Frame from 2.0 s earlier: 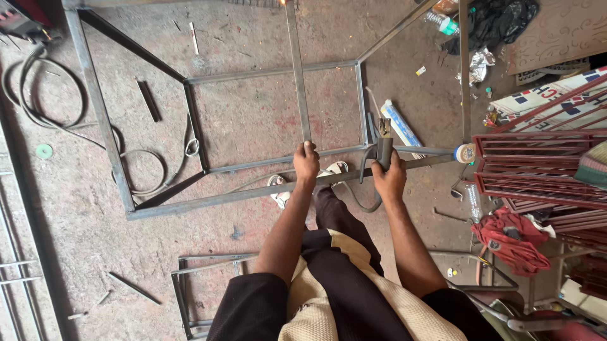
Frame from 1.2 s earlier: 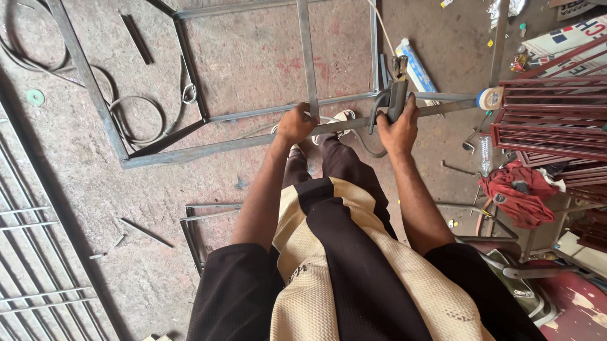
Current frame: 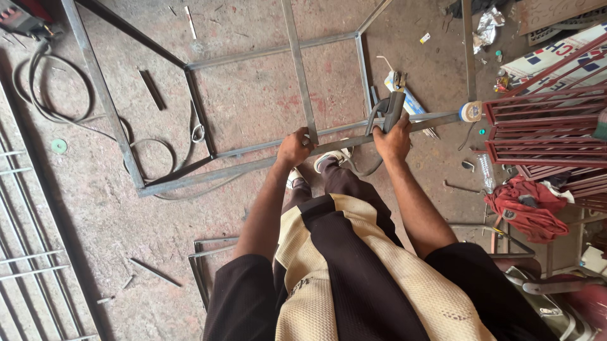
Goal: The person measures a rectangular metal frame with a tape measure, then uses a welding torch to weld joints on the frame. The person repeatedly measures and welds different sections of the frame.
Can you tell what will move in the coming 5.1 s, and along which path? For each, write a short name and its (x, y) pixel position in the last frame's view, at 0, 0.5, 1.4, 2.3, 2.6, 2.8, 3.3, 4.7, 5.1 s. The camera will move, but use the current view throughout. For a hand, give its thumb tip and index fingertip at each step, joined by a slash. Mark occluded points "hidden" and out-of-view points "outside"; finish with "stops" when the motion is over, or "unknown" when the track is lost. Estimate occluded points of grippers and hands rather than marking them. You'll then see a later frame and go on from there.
blue and white tape measure: (471, 112) (471, 112) (442, 120) (329, 126) (323, 127) (327, 129) (342, 125) (339, 126) (348, 120)
left hand: (315, 146)/(310, 134) (313, 145)/(304, 126) (312, 154)/(311, 147) (155, 186)/(142, 193) (182, 177)/(171, 176) (219, 160)/(213, 157) (287, 117)/(283, 117) (313, 149)/(301, 143) (334, 143)/(308, 147)
right hand: (375, 128)/(410, 113) (396, 121)/(430, 110) (454, 108)/(437, 107) (323, 127)/(325, 124) (315, 129)/(319, 125) (318, 131)/(321, 129) (333, 126)/(330, 119) (330, 124)/(333, 123) (339, 118)/(342, 118)

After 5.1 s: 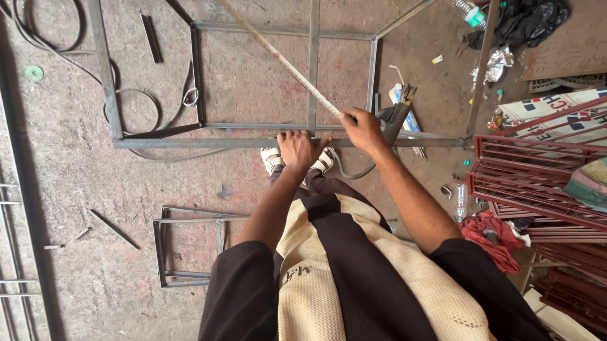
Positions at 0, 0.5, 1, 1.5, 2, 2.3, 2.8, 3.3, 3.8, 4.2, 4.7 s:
blue and white tape measure: (351, 120) (345, 137) (350, 141) (392, 165) hidden hidden hidden (437, 127) (464, 133) (460, 135) hidden
left hand: (331, 139)/(304, 138) (330, 134)/(304, 136) (332, 131)/(305, 135) (332, 131)/(307, 135) (322, 125)/(306, 132) (321, 122)/(306, 130) (324, 123)/(309, 130) (315, 108)/(294, 109) (305, 106)/(294, 117) (306, 111)/(296, 123) (310, 115)/(300, 125)
right hand: (342, 115)/(345, 116) (341, 120)/(337, 124) (350, 122)/(347, 123) (397, 151)/(387, 136) (544, 305)/(502, 246) (541, 309)/(494, 256) (533, 290)/(488, 245) (449, 131)/(447, 110) (450, 130)/(484, 122) (443, 126)/(483, 121) (375, 146)/(400, 125)

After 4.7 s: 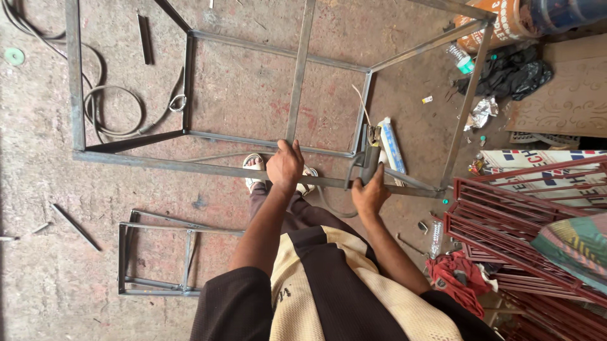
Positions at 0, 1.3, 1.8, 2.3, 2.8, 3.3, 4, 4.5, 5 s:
welding electrode holder: (370, 163) (364, 99) (368, 99) (364, 96) (363, 97) (365, 99) (439, 123) (472, 188) (449, 188)
right hand: (359, 179)/(386, 162) (361, 123)/(391, 94) (365, 120)/(393, 92) (363, 118)/(392, 89) (364, 119)/(393, 91) (364, 118)/(393, 91) (418, 137)/(456, 121) (471, 180)/(502, 175) (447, 177)/(467, 181)

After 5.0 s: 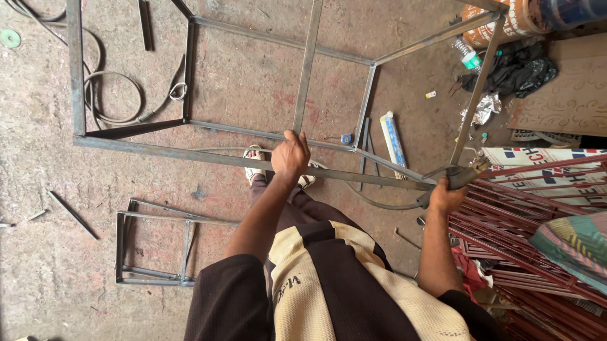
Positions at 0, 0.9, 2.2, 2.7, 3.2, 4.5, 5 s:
welding electrode holder: (452, 183) (430, 183) (449, 182) (458, 180) (458, 183) (604, 274) (604, 274)
right hand: (446, 173)/(465, 178) (442, 161)/(452, 169) (440, 160)/(454, 169) (441, 159)/(454, 168) (442, 158)/(453, 167) (358, 180)/(374, 178) (348, 120)/(362, 108)

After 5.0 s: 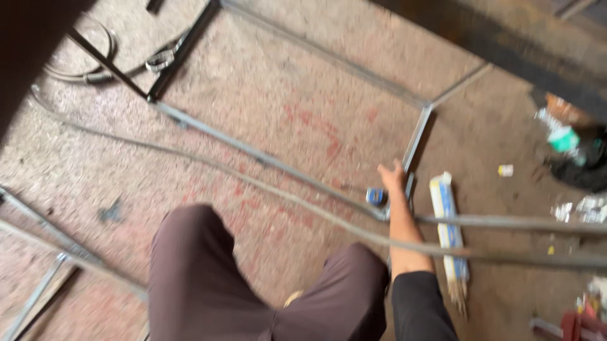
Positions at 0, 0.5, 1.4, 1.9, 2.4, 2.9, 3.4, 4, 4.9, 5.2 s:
blue and white tape measure: (376, 196) (371, 196) outside (522, 246) outside outside (556, 32) (574, 93) (559, 143) (553, 152)
right hand: (375, 165)/(394, 157) (355, 186)/(368, 178) (546, 320)/(507, 312) (568, 188)/(504, 186) outside (332, 9)/outside (544, 53)/(482, 16) (572, 107)/(532, 88) (544, 149)/(516, 132) (529, 169)/(519, 143)

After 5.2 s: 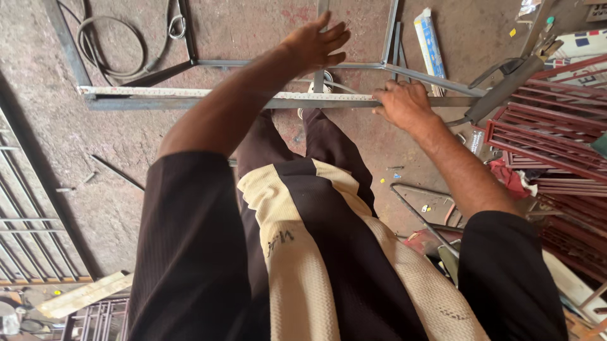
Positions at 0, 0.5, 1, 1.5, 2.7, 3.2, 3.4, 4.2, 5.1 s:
left hand: (305, 69)/(346, 52) (318, 72)/(357, 87) (298, 68)/(357, 93) (300, 75)/(341, 99) (296, 76)/(346, 102) (304, 73)/(351, 103) (324, 79)/(356, 96) (299, 79)/(355, 97) (297, 83)/(353, 95)
right hand: (376, 113)/(377, 96) (373, 106)/(376, 93) (371, 104)/(375, 90) (382, 99)/(381, 93) (382, 111)/(383, 97) (375, 96)/(374, 90) (379, 97)/(379, 91) (378, 102)/(379, 97) (378, 103)/(379, 98)

